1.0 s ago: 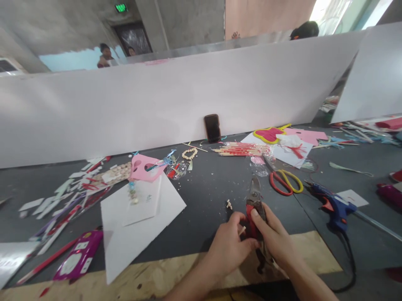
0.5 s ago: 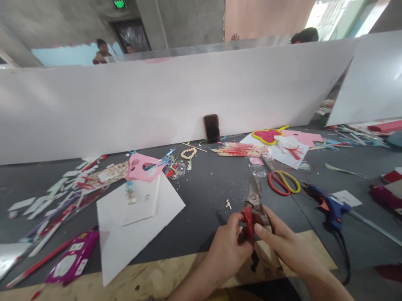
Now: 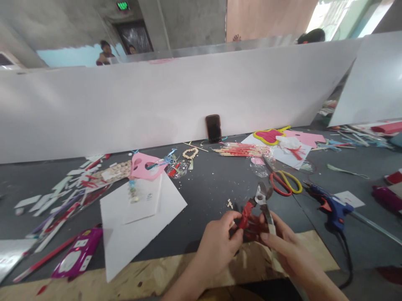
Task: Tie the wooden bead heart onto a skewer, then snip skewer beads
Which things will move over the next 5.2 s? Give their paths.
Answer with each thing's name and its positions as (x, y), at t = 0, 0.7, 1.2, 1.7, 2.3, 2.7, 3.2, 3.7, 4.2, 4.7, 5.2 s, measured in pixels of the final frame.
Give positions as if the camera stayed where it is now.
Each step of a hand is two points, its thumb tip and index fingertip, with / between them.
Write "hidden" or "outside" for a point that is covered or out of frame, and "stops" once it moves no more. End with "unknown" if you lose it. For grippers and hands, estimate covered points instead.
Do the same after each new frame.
red-handled pruning shears: (259, 209) (272, 206) (247, 220) (249, 218) (250, 224) (251, 225) (252, 224) (252, 222) (250, 218) stops
thin wooden skewer: (232, 222) (220, 209) (218, 212) (220, 214) (222, 218) (223, 219) (223, 217) (222, 215) stops
left hand: (241, 233)/(244, 218) (223, 209)/(227, 199) (223, 208)/(226, 214) (226, 212)/(229, 218) (229, 215)/(229, 227) (230, 217)/(230, 230) (230, 216)/(229, 231) (230, 213)/(228, 228) (226, 210)/(229, 217) (228, 212)/(228, 215) (228, 214)/(228, 217)
right hand: (261, 229)/(258, 219) (266, 231)/(262, 221) (267, 245)/(248, 226) (270, 241)/(252, 224) (273, 248)/(251, 227) (273, 247)/(256, 232) (269, 241)/(253, 225) (258, 233)/(257, 231) (259, 233)/(253, 223) stops

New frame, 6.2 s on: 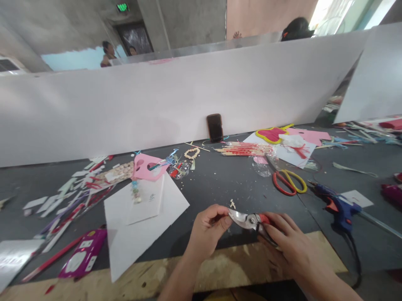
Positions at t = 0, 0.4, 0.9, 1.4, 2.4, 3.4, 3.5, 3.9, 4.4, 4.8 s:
left hand: (232, 216)/(233, 219) (231, 215)/(232, 220) (229, 210)/(231, 211) (230, 210)/(231, 215) (235, 215)/(238, 224) (237, 216)/(240, 226) (237, 216)/(240, 228) (238, 218)/(239, 220) (236, 216)/(241, 225) (238, 218)/(240, 218)
right hand: (264, 236)/(259, 230) (262, 235)/(260, 230) (265, 233)/(259, 224) (261, 235)/(256, 228) (259, 232)/(255, 207) (255, 233)/(252, 210) (257, 231)/(251, 212) (268, 235)/(254, 212) (266, 233)/(252, 208) (271, 234)/(252, 212)

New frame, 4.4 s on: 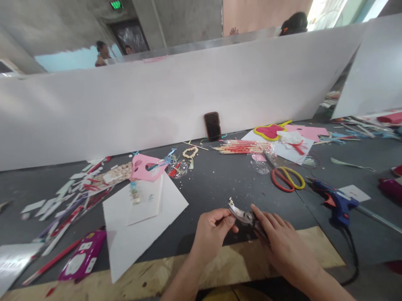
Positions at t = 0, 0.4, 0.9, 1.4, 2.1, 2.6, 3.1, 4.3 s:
red-handled pruning shears: (249, 219) (250, 219) (250, 218) (251, 222) (268, 192) (268, 196) stops
thin wooden skewer: (226, 217) (227, 218) (228, 216) (227, 213) (218, 206) (205, 202) (204, 201) (212, 218)
left hand: (234, 214)/(239, 223) (237, 216)/(238, 216) (235, 215)/(239, 222) (234, 213)/(239, 220) (223, 202)/(224, 207) (210, 194)/(211, 198) (209, 195)/(211, 198) (222, 208)/(222, 196)
right hand: (265, 229)/(250, 205) (269, 231)/(251, 209) (267, 228)/(251, 206) (261, 232)/(247, 212) (274, 200)/(271, 185) (244, 162)/(241, 159) (231, 177)/(230, 177) (279, 210)/(277, 200)

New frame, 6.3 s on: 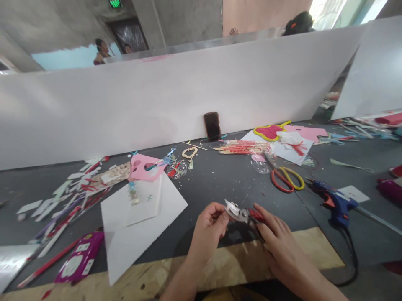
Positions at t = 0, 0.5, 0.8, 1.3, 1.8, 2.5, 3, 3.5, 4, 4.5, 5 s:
red-handled pruning shears: (247, 216) (244, 217) (244, 218) (247, 221) (250, 219) (248, 222) (247, 223) (247, 224) (253, 208) (254, 214) (268, 205)
left hand: (229, 210)/(228, 215) (230, 213)/(228, 220) (232, 215)/(231, 221) (234, 218)/(234, 224) (234, 216)/(234, 225) (233, 217)/(239, 221) (232, 215)/(235, 225) (231, 213)/(233, 223) (230, 212)/(229, 214) (232, 209)/(234, 213) (229, 204)/(229, 209)
right hand: (272, 244)/(253, 230) (269, 242)/(253, 231) (268, 243)/(253, 231) (263, 240)/(250, 210) (274, 242)/(254, 206) (275, 248)/(250, 212) (267, 246)/(248, 214) (259, 245)/(244, 219) (277, 222)/(260, 199) (277, 224)/(257, 205) (289, 224)/(274, 195)

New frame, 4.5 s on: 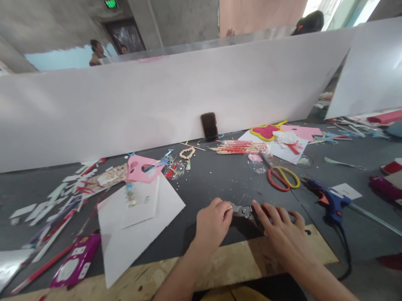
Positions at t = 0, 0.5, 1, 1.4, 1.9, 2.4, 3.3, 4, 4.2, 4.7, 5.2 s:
red-handled pruning shears: (250, 212) (264, 203) (264, 205) (264, 206) (264, 206) (256, 211) (249, 211) (273, 192) (278, 198) (274, 202) (271, 203)
thin wooden skewer: hidden hidden hidden hidden hidden (221, 220) (223, 226) (223, 225) (214, 202) (219, 197) (220, 199)
left hand: (229, 208)/(231, 213) (226, 203)/(227, 209) (228, 206)/(229, 209) (228, 205)/(232, 207) (230, 205)/(231, 209) (232, 204)/(227, 205) (231, 208)/(224, 210) (230, 205)/(225, 208) (227, 203)/(226, 205) (221, 201)/(226, 200) (228, 199)/(231, 203)
right hand: (273, 222)/(254, 203) (285, 222)/(270, 194) (284, 224)/(271, 195) (284, 223)/(269, 196) (284, 223)/(270, 199) (278, 232)/(264, 199) (273, 225)/(254, 200) (280, 207)/(274, 186) (278, 208)/(276, 188) (279, 214)/(273, 199) (277, 215)/(270, 199)

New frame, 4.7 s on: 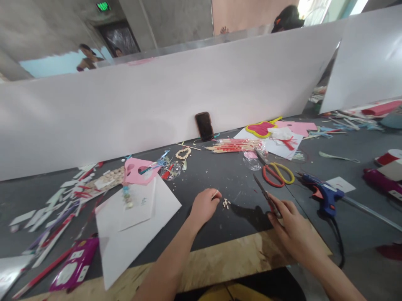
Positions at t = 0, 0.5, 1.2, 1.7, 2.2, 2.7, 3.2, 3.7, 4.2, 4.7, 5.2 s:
red-handled pruning shears: (268, 198) (266, 199) (249, 206) (249, 206) (258, 198) (264, 197) (247, 203) (247, 200) (229, 211) (232, 207) (234, 210)
thin wooden skewer: (214, 196) (215, 197) (216, 200) (216, 202) (212, 200) (211, 198) (221, 206) (216, 208) (205, 208) (201, 213) (202, 216)
left hand: (217, 199)/(222, 198) (223, 197)/(227, 201) (228, 198)/(229, 204) (228, 199)/(228, 206) (221, 200)/(221, 205) (213, 201)/(218, 199) (223, 202)/(227, 203) (219, 203)/(223, 205) (207, 205)/(211, 207) (208, 210)/(211, 213) (212, 212)/(216, 216)
right hand: (272, 209)/(267, 195) (271, 211)/(264, 195) (274, 221)/(253, 199) (278, 219)/(252, 199) (269, 212)/(260, 192) (269, 209)/(263, 192) (253, 215)/(245, 197) (249, 215)/(243, 197) (238, 222)/(226, 201) (258, 220)/(231, 202) (265, 220)/(235, 205)

